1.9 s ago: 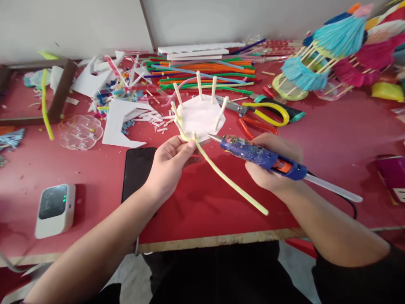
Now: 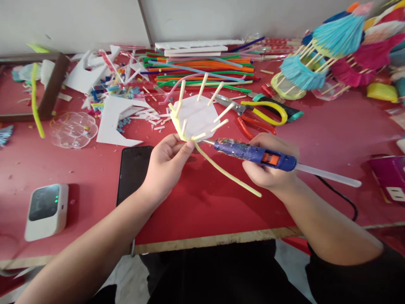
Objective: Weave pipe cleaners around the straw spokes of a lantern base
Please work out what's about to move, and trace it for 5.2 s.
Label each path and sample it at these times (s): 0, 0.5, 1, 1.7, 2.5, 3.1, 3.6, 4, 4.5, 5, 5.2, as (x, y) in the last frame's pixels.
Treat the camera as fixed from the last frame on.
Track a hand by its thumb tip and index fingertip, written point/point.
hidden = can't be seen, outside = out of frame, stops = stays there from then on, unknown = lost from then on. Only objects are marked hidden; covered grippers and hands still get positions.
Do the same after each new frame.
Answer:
white lantern base with straw spokes: (197, 117) (195, 116) (194, 115) (195, 116) (188, 116) (195, 122) (204, 127) (211, 131) (217, 138) (214, 134) (213, 131)
pale yellow pipe cleaner: (214, 164) (213, 163) (212, 162) (212, 166) (208, 157) (203, 156) (216, 150) (218, 155) (217, 159) (219, 157) (221, 153)
blue hot glue gun: (255, 155) (258, 151) (263, 148) (267, 144) (319, 164) stops
left hand: (199, 141)/(195, 140) (197, 139)/(193, 140) (195, 139)/(192, 141) (198, 140)/(194, 141) (189, 139)/(188, 142) (194, 144)/(194, 147) (198, 147)/(199, 151) (206, 149)/(206, 153) (209, 156)/(213, 156) (205, 151)/(209, 154) (204, 149)/(209, 150)
right hand: (249, 155)/(255, 160) (252, 153)/(258, 157) (256, 153)/(260, 156) (258, 152)/(267, 156) (350, 153)/(315, 145) (217, 163)/(208, 163) (228, 152)/(229, 155) (225, 158)/(222, 159) (226, 160)/(219, 166) (226, 162)/(221, 167) (230, 157)/(227, 162)

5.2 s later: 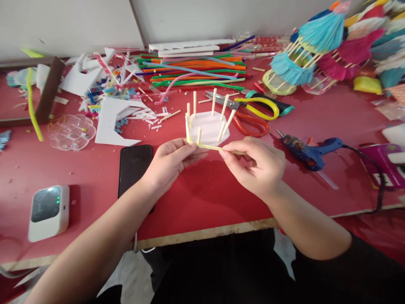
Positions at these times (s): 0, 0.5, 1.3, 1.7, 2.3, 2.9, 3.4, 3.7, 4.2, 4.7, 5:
white lantern base with straw spokes: (208, 127) (210, 126) (211, 127) (211, 125) (210, 123) (209, 123) (208, 124) (203, 122) (185, 113) (206, 124) (201, 121)
pale yellow pipe cleaner: (216, 148) (217, 146) (215, 147) (215, 147) (209, 146) (208, 147) (208, 147) (206, 147) (203, 142) (215, 150) (212, 150)
left hand: (200, 145)/(205, 145) (203, 145)/(203, 145) (201, 145)/(204, 142) (201, 142)/(203, 140) (206, 146)/(204, 142) (207, 146)/(205, 145) (208, 148)/(204, 145) (204, 146)/(200, 144) (187, 138)/(185, 137) (201, 153)/(196, 148) (199, 148)/(197, 145)
right hand: (225, 151)/(222, 156) (225, 149)/(239, 151) (222, 150)/(238, 136) (222, 150)/(233, 137) (212, 151)/(226, 143) (211, 151)/(224, 142) (210, 151)/(223, 143) (207, 154)/(222, 139) (226, 152)/(224, 154) (236, 153)/(239, 156) (214, 166)/(213, 169)

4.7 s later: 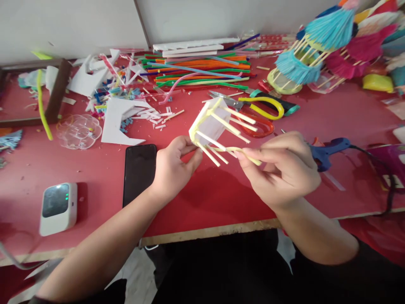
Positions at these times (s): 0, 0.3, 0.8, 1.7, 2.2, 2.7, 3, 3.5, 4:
white lantern base with straw spokes: (210, 123) (205, 121) (210, 125) (206, 117) (217, 120) (222, 124) (218, 122) (219, 122) (220, 126)
pale yellow pipe cleaner: (218, 149) (216, 149) (206, 142) (205, 147) (202, 144) stops
left hand: (204, 153)/(199, 147) (203, 147)/(200, 144) (211, 146)/(206, 147) (208, 145)/(201, 145) (217, 153)/(205, 149) (213, 158)/(207, 152) (210, 157)/(205, 150) (211, 154)/(207, 152) (213, 158)/(206, 151)
right hand: (240, 152)/(244, 156) (218, 165)/(217, 168) (212, 162)/(207, 171) (211, 162)/(213, 165) (210, 155)/(210, 158) (211, 155)/(221, 163) (210, 153)/(220, 159) (212, 153)/(224, 161) (214, 153)/(227, 161)

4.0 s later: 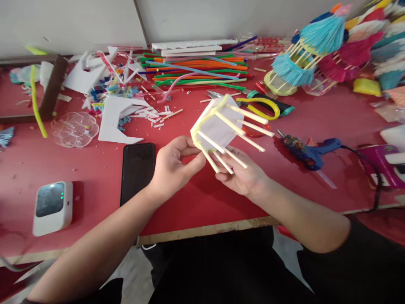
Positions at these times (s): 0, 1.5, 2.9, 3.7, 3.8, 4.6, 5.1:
white lantern base with straw spokes: (218, 125) (215, 119) (212, 125) (215, 122) (214, 122) (215, 122) (210, 128)
left hand: (211, 157)/(205, 150) (207, 142)/(204, 147) (207, 148)/(202, 143) (200, 139)/(205, 135) (203, 139)/(208, 135) (209, 143)/(204, 131) (216, 151)/(209, 143)

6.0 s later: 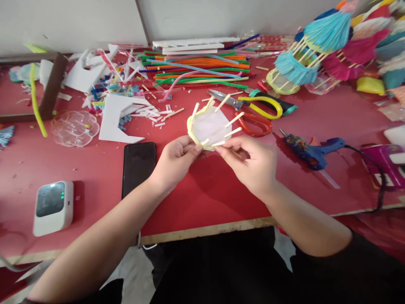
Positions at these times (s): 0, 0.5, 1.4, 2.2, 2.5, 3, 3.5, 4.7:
white lantern base with straw spokes: (210, 127) (213, 127) (214, 127) (208, 123) (208, 122) (205, 122) (199, 118) (194, 113)
pale yellow pipe cleaner: (205, 147) (204, 146) (204, 146) (200, 143) (200, 143) (197, 141) (196, 140) (192, 141)
left hand: (211, 144)/(211, 143) (218, 151)/(213, 142) (217, 150)/(212, 142) (210, 146)/(205, 145) (210, 145)/(204, 145) (205, 143)/(199, 145) (200, 141)/(192, 143) (198, 138)/(190, 134)
right hand: (219, 149)/(221, 153) (220, 152)/(213, 150) (220, 155)/(209, 154) (215, 156)/(212, 153) (214, 157)/(211, 156) (216, 154)/(218, 157) (215, 161)/(217, 166) (210, 161)/(211, 167)

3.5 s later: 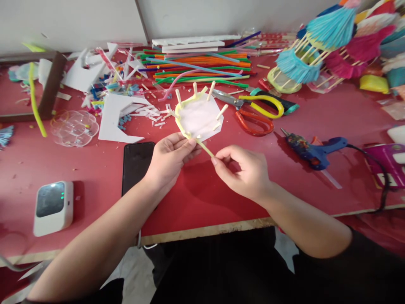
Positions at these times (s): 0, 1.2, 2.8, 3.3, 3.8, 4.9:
white lantern base with straw spokes: (199, 117) (193, 113) (195, 113) (185, 108) (190, 109) (192, 109)
blue hot glue gun: (312, 151) (312, 151) (343, 145) (283, 148) (246, 150) (247, 147)
left hand: (200, 141)/(192, 143) (198, 138)/(190, 134) (197, 135)/(187, 139) (191, 130)/(184, 135) (194, 133)/(188, 130) (196, 132)/(188, 133)
right hand: (215, 161)/(217, 166) (210, 161)/(211, 167) (322, 146)/(322, 139) (255, 143)/(254, 141) (242, 151)/(241, 150) (246, 150)/(247, 151)

